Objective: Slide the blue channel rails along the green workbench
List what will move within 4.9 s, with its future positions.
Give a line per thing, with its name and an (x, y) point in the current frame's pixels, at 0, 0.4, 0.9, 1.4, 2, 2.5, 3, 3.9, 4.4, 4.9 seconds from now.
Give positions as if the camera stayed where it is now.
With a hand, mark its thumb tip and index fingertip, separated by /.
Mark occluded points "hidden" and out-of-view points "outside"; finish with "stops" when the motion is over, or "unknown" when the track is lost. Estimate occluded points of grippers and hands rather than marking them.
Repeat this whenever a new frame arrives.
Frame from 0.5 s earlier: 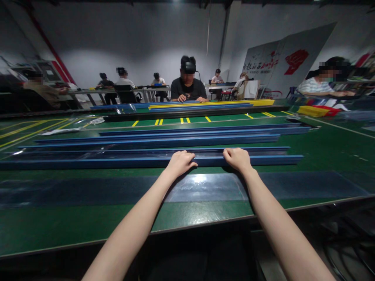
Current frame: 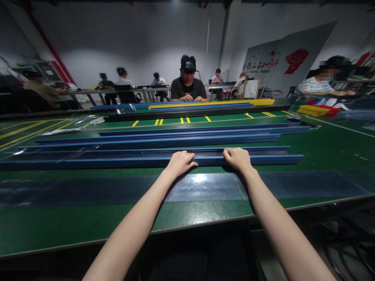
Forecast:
long blue channel rail: (150, 158) (150, 159) (150, 159) (150, 159) (151, 158) (151, 158) (152, 158) (165, 157) stops
right hand: (225, 150)/(226, 156) (225, 151)/(226, 156) (225, 151)/(226, 157) (225, 151)/(226, 156) (206, 162)/(214, 159) (205, 160)/(213, 161) (208, 160)/(216, 161) (220, 158)/(227, 159) (208, 160)/(217, 159) (209, 159)/(218, 160)

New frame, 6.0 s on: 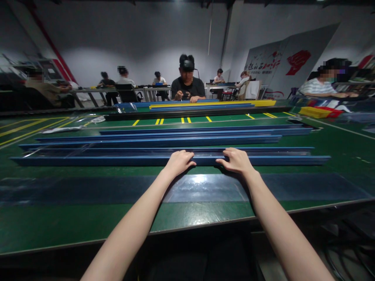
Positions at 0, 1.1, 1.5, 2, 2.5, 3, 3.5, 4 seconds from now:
long blue channel rail: (172, 158) (172, 157) (172, 157) (172, 157) (172, 157) (172, 157) (186, 156) (190, 157)
right hand: (217, 159)/(225, 161) (217, 159)/(225, 161) (217, 159)/(225, 161) (217, 159)/(223, 160) (207, 160)/(214, 159) (207, 159)/(214, 160) (216, 157)/(222, 160) (222, 157)/(228, 159)

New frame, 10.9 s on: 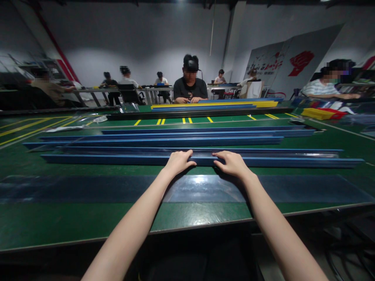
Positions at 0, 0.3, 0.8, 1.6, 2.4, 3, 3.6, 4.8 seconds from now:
long blue channel rail: (199, 158) (199, 158) (200, 158) (200, 158) (200, 158) (200, 158) (200, 158) (217, 158)
right hand: (215, 162)/(212, 156) (215, 161)/(213, 156) (214, 160)/(216, 159) (215, 159)/(219, 160) (215, 159)/(218, 160) (210, 161)/(215, 160) (206, 161)/(209, 161) (214, 161)/(221, 161)

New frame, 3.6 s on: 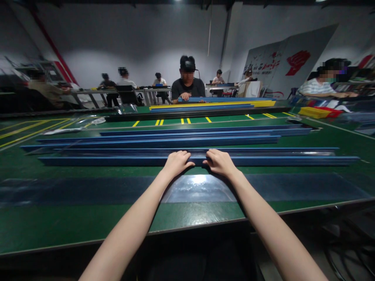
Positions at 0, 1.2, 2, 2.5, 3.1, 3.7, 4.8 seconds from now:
long blue channel rail: (199, 158) (215, 158) (221, 158) (224, 158) stops
right hand: (204, 161)/(208, 161) (212, 161)/(219, 160) (214, 159)/(220, 160) stops

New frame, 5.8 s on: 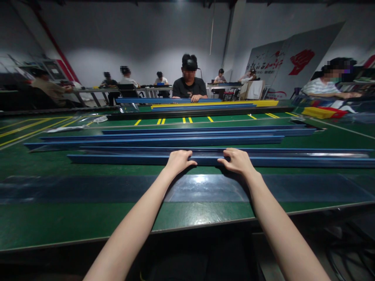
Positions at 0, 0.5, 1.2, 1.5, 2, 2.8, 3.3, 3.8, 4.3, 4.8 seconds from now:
long blue channel rail: (227, 158) (228, 157) (229, 157) (231, 157) (246, 158) stops
right hand: (219, 159)/(224, 160) (217, 159)/(223, 160) (208, 160)/(212, 159) (208, 159)/(214, 160) (225, 158)/(230, 160) (211, 160)/(218, 160) (217, 159)/(224, 161) (216, 160)/(217, 157) (213, 160)/(212, 156) (213, 160)/(212, 156)

